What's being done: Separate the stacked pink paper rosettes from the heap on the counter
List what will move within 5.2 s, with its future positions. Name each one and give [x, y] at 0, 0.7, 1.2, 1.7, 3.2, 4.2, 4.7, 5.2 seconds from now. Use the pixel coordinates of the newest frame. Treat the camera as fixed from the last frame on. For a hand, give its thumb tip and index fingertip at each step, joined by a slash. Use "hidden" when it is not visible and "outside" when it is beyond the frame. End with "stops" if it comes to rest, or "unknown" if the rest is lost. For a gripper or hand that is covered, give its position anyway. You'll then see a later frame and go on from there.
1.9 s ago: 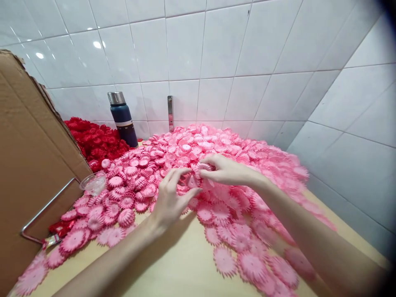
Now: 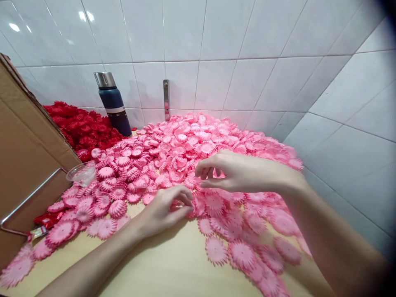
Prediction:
stack of pink paper rosettes: [191, 210] [184, 188] [183, 186] [183, 182] [186, 190] [187, 190] [179, 180] [182, 187]
left hand: [192, 210]/[193, 206] [183, 185]/[169, 185] [183, 185]/[177, 181] [188, 192]/[183, 176] [192, 199]/[189, 189] [185, 188]/[186, 184] [175, 175]/[175, 169] [186, 184]/[184, 188]
right hand: [204, 186]/[208, 188] [190, 194]/[194, 191] [186, 190]/[192, 186] [186, 189]/[188, 183] [191, 198]/[190, 183] [203, 186]/[212, 172] [219, 150]/[236, 143] [197, 174]/[204, 176]

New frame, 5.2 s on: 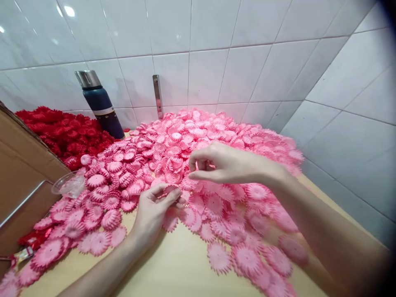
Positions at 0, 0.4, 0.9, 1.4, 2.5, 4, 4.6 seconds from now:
stack of pink paper rosettes: [178, 193] [172, 193] [177, 197] [182, 201] [173, 192] [185, 199] [187, 197]
left hand: [182, 189]/[180, 193] [181, 190]/[180, 203] [180, 188]/[180, 211] [187, 202]/[186, 211] [179, 191]/[178, 202] [193, 208]/[191, 212] [195, 202]/[194, 212]
right hand: [192, 178]/[200, 179] [175, 198]/[181, 190] [181, 198]/[181, 199] [184, 202]/[190, 198] [177, 197]/[187, 194] [193, 196]/[196, 198] [194, 197]/[198, 194]

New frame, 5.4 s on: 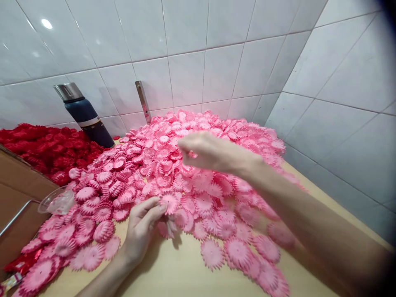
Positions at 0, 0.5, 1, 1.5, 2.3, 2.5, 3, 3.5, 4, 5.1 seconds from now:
left hand: [168, 203]/[170, 215] [177, 202]/[174, 199] [168, 197]/[169, 207] [168, 198]/[166, 213] [176, 203]/[170, 228] [172, 199]/[169, 220] [173, 201]/[170, 213] [172, 200]/[171, 213] [167, 197]/[167, 217] [173, 198]/[172, 203]
right hand: [192, 154]/[192, 163] [181, 192]/[182, 196] [169, 201]/[179, 195] [172, 196]/[181, 200] [192, 137]/[193, 137] [174, 177]/[182, 179] [174, 199]/[176, 204] [171, 210]/[174, 203] [171, 208]/[177, 207] [171, 189]/[177, 191]

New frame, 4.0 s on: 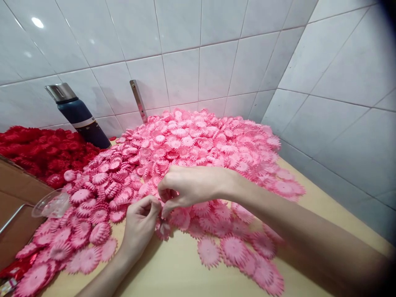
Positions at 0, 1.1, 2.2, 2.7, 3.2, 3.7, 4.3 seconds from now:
stack of pink paper rosettes: [160, 205] [164, 198] [167, 202] [162, 201] [164, 204] [170, 211] [170, 213]
left hand: [162, 197]/[163, 217] [169, 197]/[168, 203] [166, 200]/[164, 194] [167, 200]/[166, 211] [167, 200]/[169, 208] [178, 212]/[179, 221] [174, 208]/[175, 225]
right hand: [167, 208]/[173, 207] [167, 189]/[173, 191] [174, 196]/[182, 197] [169, 203]/[181, 198] [171, 201]/[171, 198] [178, 209]/[171, 209] [179, 214]/[179, 212]

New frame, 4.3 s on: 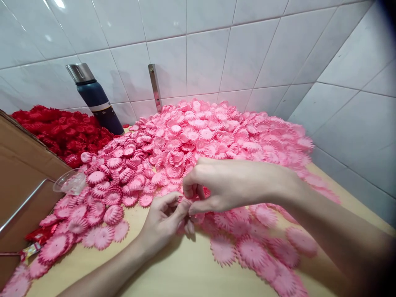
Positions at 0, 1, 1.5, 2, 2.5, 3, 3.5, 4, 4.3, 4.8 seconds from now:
left hand: [191, 199]/[189, 216] [190, 197]/[188, 209] [184, 202]/[182, 216] [194, 199]/[193, 212] [193, 201]/[191, 208] [191, 198]/[186, 214] [187, 194]/[186, 210] [197, 206]/[193, 209] [196, 206]/[187, 208] [194, 204]/[189, 208]
right hand: [197, 206]/[196, 204] [201, 177]/[208, 181] [202, 155]/[208, 162] [201, 192]/[207, 190] [204, 198]/[215, 203] [190, 204]/[195, 199] [202, 189]/[207, 195] [200, 196]/[209, 202] [201, 190]/[206, 197] [201, 191]/[205, 196]

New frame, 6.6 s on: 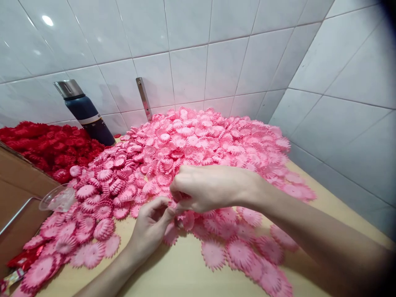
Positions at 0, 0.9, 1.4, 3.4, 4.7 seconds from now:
stack of pink paper rosettes: [173, 207] [175, 200] [178, 200] [191, 212] [220, 188]
left hand: [178, 206]/[179, 213] [177, 202]/[179, 206] [178, 204]/[180, 204] [189, 219]/[188, 220] [223, 191]/[220, 181]
right hand: [185, 207]/[189, 205] [187, 191]/[194, 199] [185, 192]/[189, 202] [201, 223]/[217, 222] [223, 203]/[220, 190]

